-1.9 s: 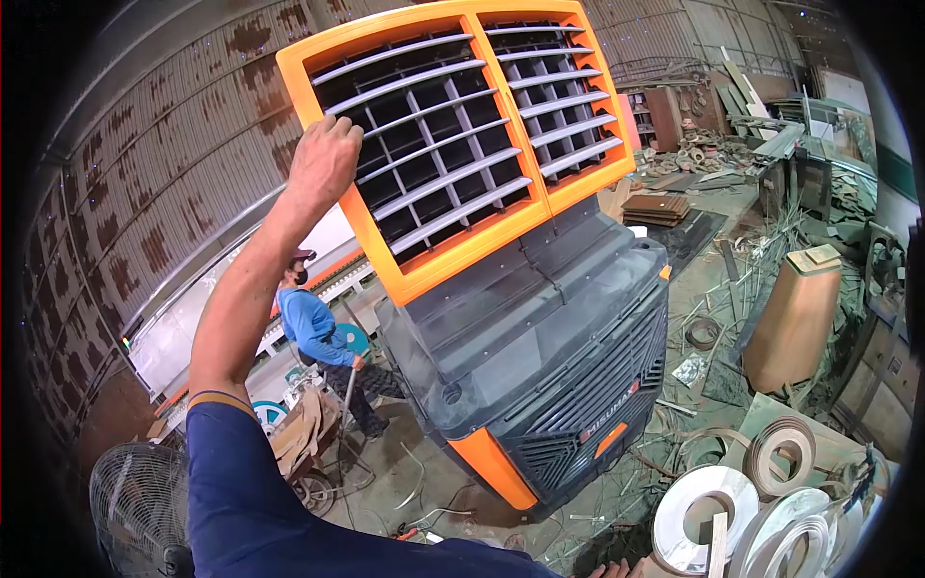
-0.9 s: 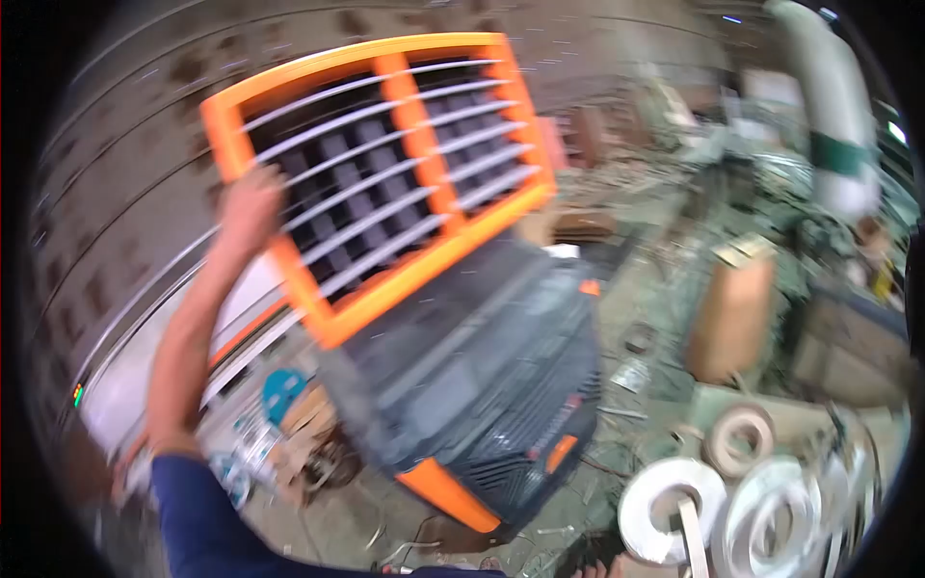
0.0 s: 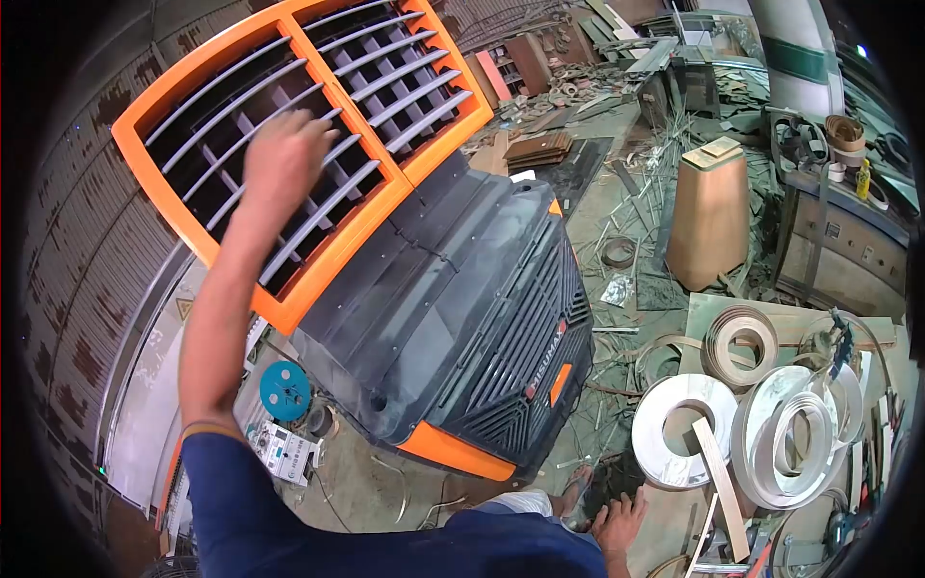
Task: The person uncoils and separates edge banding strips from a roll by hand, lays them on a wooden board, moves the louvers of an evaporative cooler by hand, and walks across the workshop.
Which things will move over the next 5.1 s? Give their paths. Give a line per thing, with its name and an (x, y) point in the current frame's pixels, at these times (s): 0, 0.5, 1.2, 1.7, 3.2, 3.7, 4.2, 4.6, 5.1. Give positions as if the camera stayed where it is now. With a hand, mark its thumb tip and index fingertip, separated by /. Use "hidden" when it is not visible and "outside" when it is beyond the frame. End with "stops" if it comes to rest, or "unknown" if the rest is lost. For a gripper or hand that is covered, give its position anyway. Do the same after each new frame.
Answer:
grey cooler louver set: (257, 166) (257, 166) (257, 166) (257, 166) (272, 164) (277, 169) (273, 179) stops
left hand: (330, 138)/(321, 133) (384, 123)/(380, 123) (389, 99)/(378, 89) (363, 94)/(362, 93) (311, 84)/(301, 53) (273, 92)/(267, 56) (444, 463)/(444, 439) (448, 524)/(451, 519) (416, 538)/(418, 539)
right hand: (605, 510)/(614, 503) (607, 511)/(615, 503) (607, 510)/(616, 504) (608, 509)/(615, 502) (605, 511)/(613, 504) (606, 511)/(615, 505) (602, 513)/(609, 508) (596, 512)/(607, 507) (570, 517)/(580, 515)

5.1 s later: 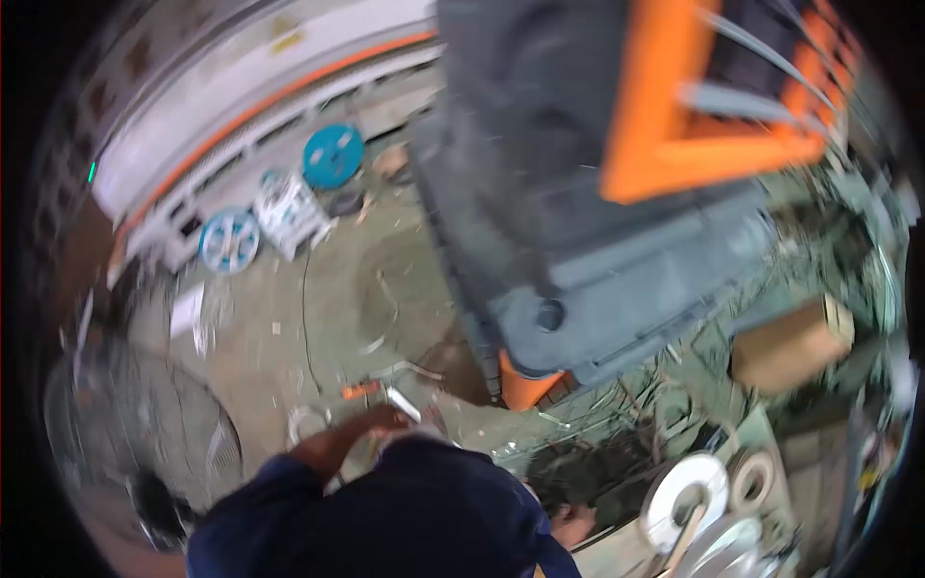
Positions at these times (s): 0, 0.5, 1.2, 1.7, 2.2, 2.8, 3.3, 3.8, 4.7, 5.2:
left hand: (405, 427)/(404, 426) (360, 387)/(361, 391) (286, 325)/(291, 334) (225, 370)/(232, 378) (216, 418)/(224, 420) (189, 476)/(196, 475) (193, 523)/(196, 519) outside unknown
right hand: (569, 509)/(575, 510) (582, 414)/(583, 421) (402, 287)/(405, 290) (276, 216)/(280, 218) (208, 298)/(212, 298) (167, 399)/(169, 395) (144, 512)/(146, 509) (174, 558)/(175, 555) unknown

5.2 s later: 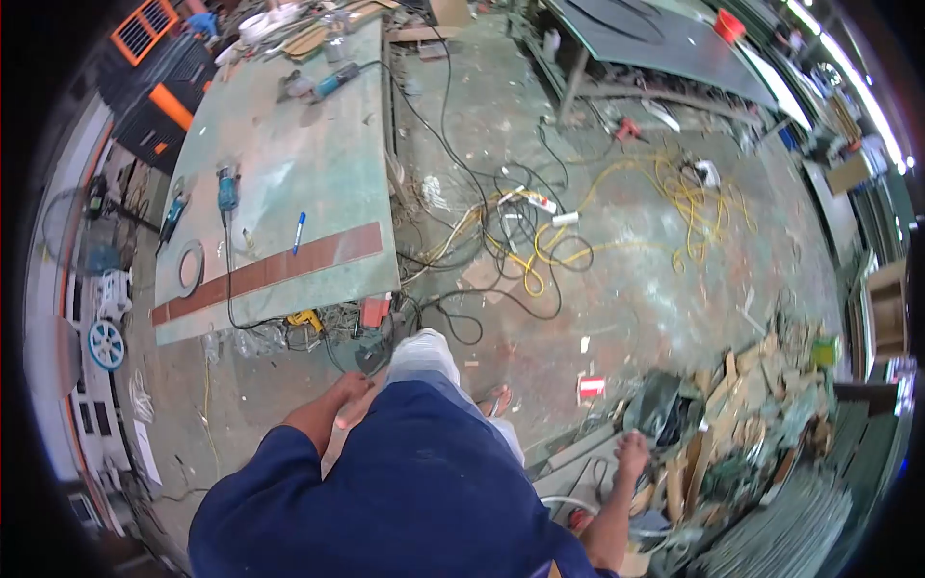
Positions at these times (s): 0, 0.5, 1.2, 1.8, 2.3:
left hand: (373, 392)/(371, 389) (424, 270)/(429, 269) (420, 121)/(426, 125) (416, 67)/(420, 74) (409, 29)/(411, 35)
right hand: (634, 431)/(628, 433) (597, 345)/(593, 351) (577, 147)/(580, 157) (537, 46)/(543, 53) (454, 5)/(457, 9)

